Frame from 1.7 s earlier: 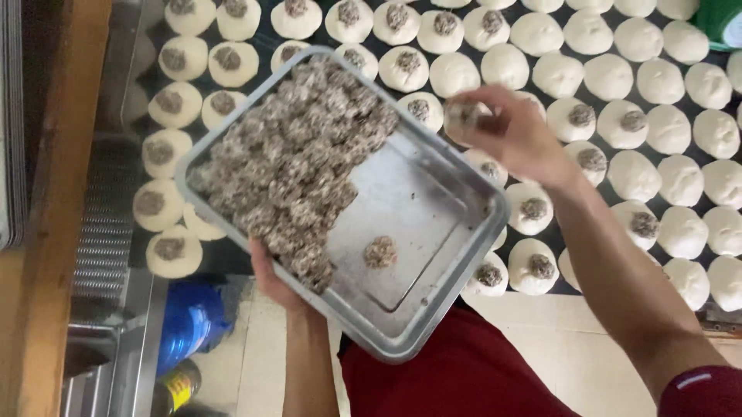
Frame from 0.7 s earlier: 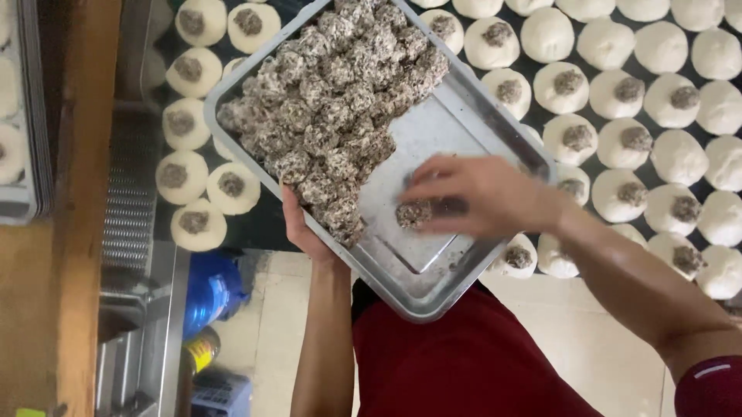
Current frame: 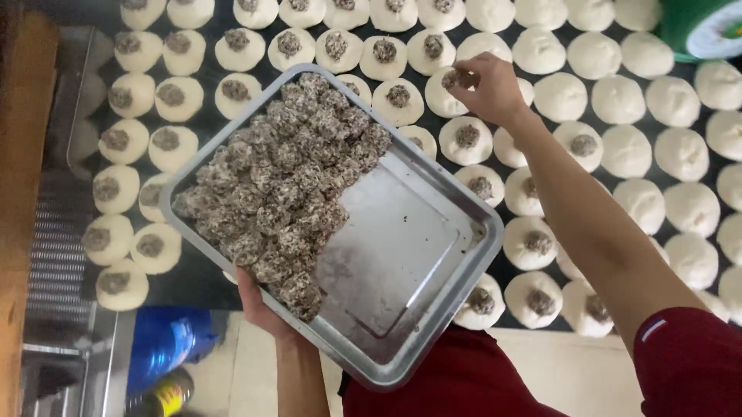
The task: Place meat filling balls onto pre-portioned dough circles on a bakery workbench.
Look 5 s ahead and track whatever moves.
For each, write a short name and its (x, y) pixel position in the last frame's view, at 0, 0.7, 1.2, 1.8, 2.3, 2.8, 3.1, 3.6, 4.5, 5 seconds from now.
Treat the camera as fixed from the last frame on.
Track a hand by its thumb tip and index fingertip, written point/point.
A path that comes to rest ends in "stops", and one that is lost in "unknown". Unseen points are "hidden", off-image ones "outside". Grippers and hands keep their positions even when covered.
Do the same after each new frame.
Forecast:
metal tray: (333, 226) (361, 225) (354, 219) (357, 224) (355, 220) (352, 221) (358, 218) (362, 216) (365, 229) (369, 218)
meat filling ball: (454, 79) (395, 77) (395, 77) (395, 77) (395, 77) (395, 77) (395, 77) (395, 77) (395, 77) hidden
meat filling ball: hidden (415, 154) (426, 183) (485, 86) (441, 74) stops
meat filling ball: hidden hidden hidden hidden (395, 161) (436, 66) (438, 35) (411, 36) stops
meat filling ball: hidden hidden hidden hidden hidden hidden hidden (363, 153) outside outside
left hand: (238, 270)/(254, 228) (265, 250)/(286, 216) (258, 246)/(283, 213) (255, 251)/(278, 216) (257, 245)/(276, 210) (254, 247)/(273, 213) (258, 248)/(275, 215) (265, 237)/(286, 206) (264, 271)/(271, 257) (271, 238)/(288, 210)
right hand: (450, 88)/(454, 66) (424, 168)/(409, 143) (429, 195)/(423, 162) (476, 97)/(477, 72) (398, 175)/(381, 147) (435, 81)/(434, 52) (437, 41)/(436, 20) (385, 182)/(369, 152) (431, 1)/outside (411, 133)/(390, 100)

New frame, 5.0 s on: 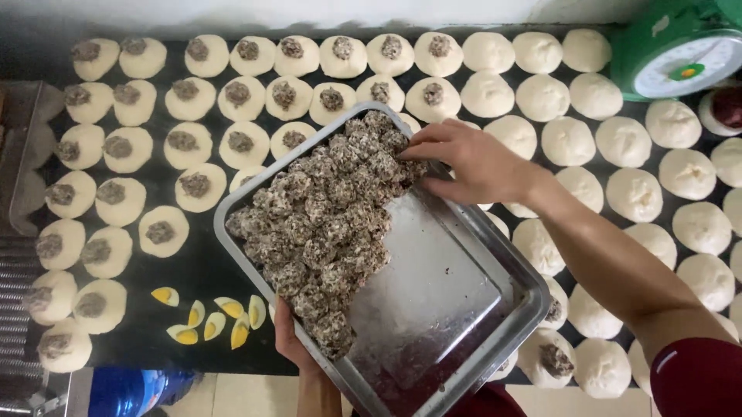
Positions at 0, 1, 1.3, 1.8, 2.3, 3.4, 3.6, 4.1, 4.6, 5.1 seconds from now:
metal tray: (381, 266) (372, 255) (382, 252) (399, 262) (398, 260) (397, 253) (396, 251) (365, 253) (380, 251) (394, 251)
meat filling ball: (415, 169) (473, 5) (487, 25) stops
meat filling ball: hidden hidden hidden (430, 170) (441, 171) (497, 69) stops
meat filling ball: hidden hidden hidden hidden hidden (433, 173) (438, 180) (501, 105) (494, 112) (494, 112)
meat filling ball: hidden hidden hidden hidden hidden hidden hidden hidden (415, 137) (448, 163)
left hand: (280, 299)/(294, 264) (271, 297)/(281, 275) (276, 290)/(294, 262) (298, 283)/(317, 253) (299, 285)/(318, 254) (294, 275)/(314, 247) (296, 275)/(318, 245) (267, 289)/(284, 256) (280, 283)/(298, 255) (298, 273)/(316, 241)
right hand: (427, 183)/(405, 152) (463, 21)/(468, 2) (459, 43)/(466, 13) (432, 181)/(412, 156) (443, 179)/(433, 158) (436, 187)/(420, 160) (433, 192)/(426, 169) (495, 111)/(499, 85) (430, 158)/(417, 123) (443, 173)/(441, 153)

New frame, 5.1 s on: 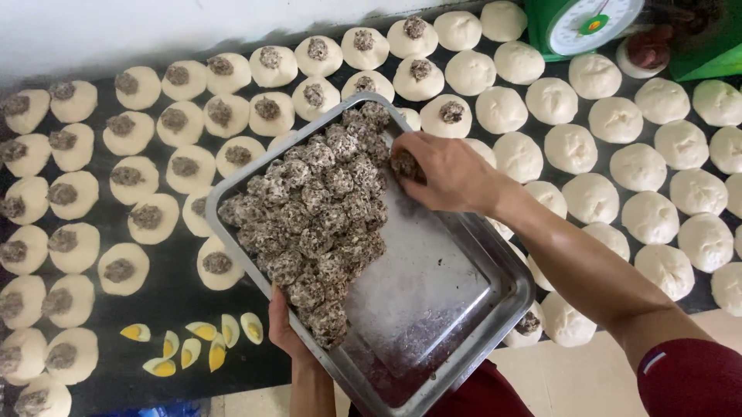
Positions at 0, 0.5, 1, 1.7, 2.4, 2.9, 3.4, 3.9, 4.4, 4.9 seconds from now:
metal tray: (370, 257) (364, 257) (389, 263) (384, 263) (381, 254) (386, 264) (388, 263) (391, 260) (387, 255) (381, 243)
meat filling ball: (405, 164) (470, 53) (452, 55) stops
meat filling ball: hidden hidden (399, 116) (457, 59) (448, 36) (440, 13) stops
meat filling ball: hidden hidden hidden hidden hidden (383, 132) (399, 128) (407, 118) (431, 144) (420, 192)
left hand: (273, 291)/(291, 256) (259, 299)/(272, 273) (286, 294)/(299, 266) (280, 298)/(294, 274) (265, 299)/(274, 285) (277, 283)/(295, 262) (279, 280)/(299, 259) (285, 281)/(304, 255) (280, 283)/(296, 253) (274, 275)/(292, 241)
right hand: (404, 174)/(400, 156) (460, 64)/(460, 44) (418, 133)/(401, 100) (455, 75)/(461, 32) (423, 36)/(417, 15) (400, 156)/(379, 124) (406, 146)/(411, 124) (416, 140)/(411, 117) (438, 137)/(413, 138) (433, 219)/(409, 179)

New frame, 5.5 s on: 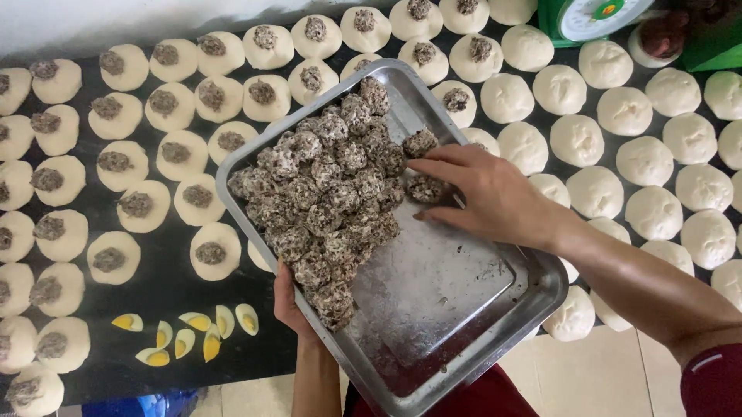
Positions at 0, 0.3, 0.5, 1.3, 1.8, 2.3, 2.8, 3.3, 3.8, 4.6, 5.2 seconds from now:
metal tray: (392, 235) (390, 233) (387, 236) (363, 241) (387, 247) (391, 246) (376, 247) (406, 252) (399, 257) (399, 251) (427, 249)
meat filling ball: (427, 188) (425, 185) (456, 160) outside outside stops
meat filling ball: (420, 144) (420, 144) (420, 144) (420, 144) (420, 144) (453, 147) (491, 27) (477, 10) stops
meat filling ball: hidden hidden hidden (384, 56) (384, 56) (384, 56) (384, 56) (412, 94) (440, 128) (452, 84) (460, 54)
left hand: (282, 265)/(301, 230) (281, 266)/(302, 233) (278, 269)/(295, 239) (247, 301)/(254, 284) (277, 289)/(281, 271) (289, 279)/(300, 263) (269, 290)/(271, 276) (296, 267)/(314, 242) (290, 278)/(295, 260) (292, 289)/(307, 259) (326, 268)/(342, 239)
right hand: (421, 215)/(410, 166) (427, 209)/(412, 169) (449, 176)/(431, 154) outside (448, 122)/(431, 104) (452, 162)/(435, 135) (493, 34)/(487, 15) (421, 119)/(399, 93) (430, 140)/(415, 120) (426, 102)/(417, 77) (449, 180)/(436, 162)

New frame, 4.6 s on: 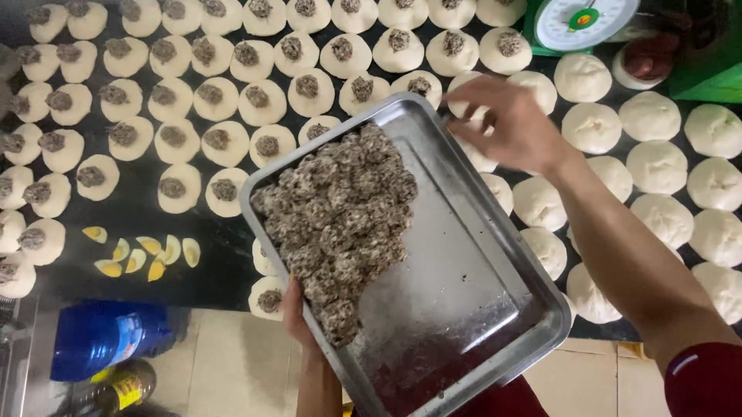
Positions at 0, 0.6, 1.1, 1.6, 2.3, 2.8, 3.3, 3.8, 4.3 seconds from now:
metal tray: (403, 261) (432, 264) (414, 255) (418, 253) (418, 254) (406, 257) (439, 258) (441, 259) (372, 250)
meat filling ball: (488, 106) (502, 72) stops
meat filling ball: hidden (479, 211) (591, 76) (556, 70) stops
meat filling ball: hidden hidden hidden hidden (504, 180) (576, 63) (606, 48) stops
meat filling ball: hidden hidden hidden hidden hidden hidden (470, 135) (478, 148) (525, 97)
left hand: (293, 280)/(312, 253) (329, 266)/(349, 240) (305, 272)/(322, 248) (306, 270)/(323, 246) (313, 264)/(333, 241) (297, 276)/(311, 256) (332, 257)/(353, 234) (337, 256)/(353, 235) (267, 274)/(288, 255)
right hand: (456, 120)/(452, 93) (466, 202)/(456, 183) (562, 86)/(568, 63) (527, 90)/(537, 55) (501, 185)/(499, 158) (567, 74)/(583, 47) (465, 151)/(450, 118) (475, 162)/(467, 137) (517, 114)/(518, 88)

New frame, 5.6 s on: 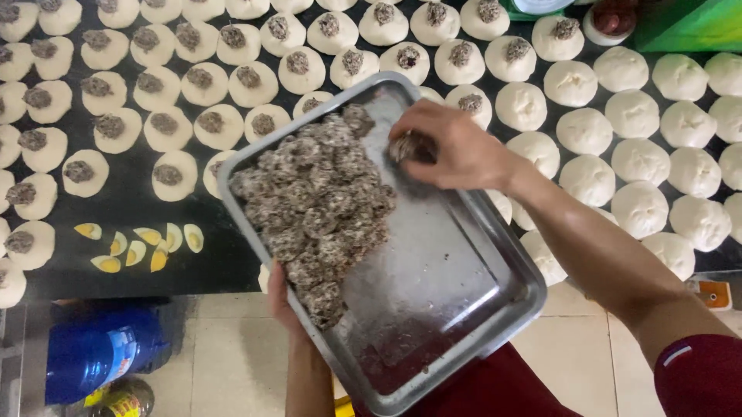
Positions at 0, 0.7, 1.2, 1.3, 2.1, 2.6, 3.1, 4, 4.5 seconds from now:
metal tray: (381, 241) (341, 250) (364, 259) (363, 255) (386, 246) (407, 247) (420, 250) (401, 235) (422, 233)
meat filling ball: (406, 149) (451, 141) hidden hidden hidden hidden hidden hidden hidden
meat filling ball: (357, 119) (357, 119) (351, 142) (361, 147) (516, 94) stops
meat filling ball: hidden hidden hidden hidden hidden (392, 131) (409, 133) (571, 75) (546, 80)
left hand: (274, 264)/(296, 237) (236, 284)/(260, 249) (256, 272)/(282, 243) (255, 269)/(283, 244) (281, 252)/(305, 235) (317, 241)/(338, 217) (320, 239)/(345, 213) (297, 246)/(313, 228) (307, 244)/(328, 230)
right hand: (411, 157)/(400, 134) (446, 150)/(442, 118) (357, 157)/(339, 129) (364, 161)/(349, 134) (502, 96)/(515, 64) (392, 146)/(387, 125) (415, 150)/(412, 132) (566, 74)/(564, 68) (553, 67)/(553, 56)

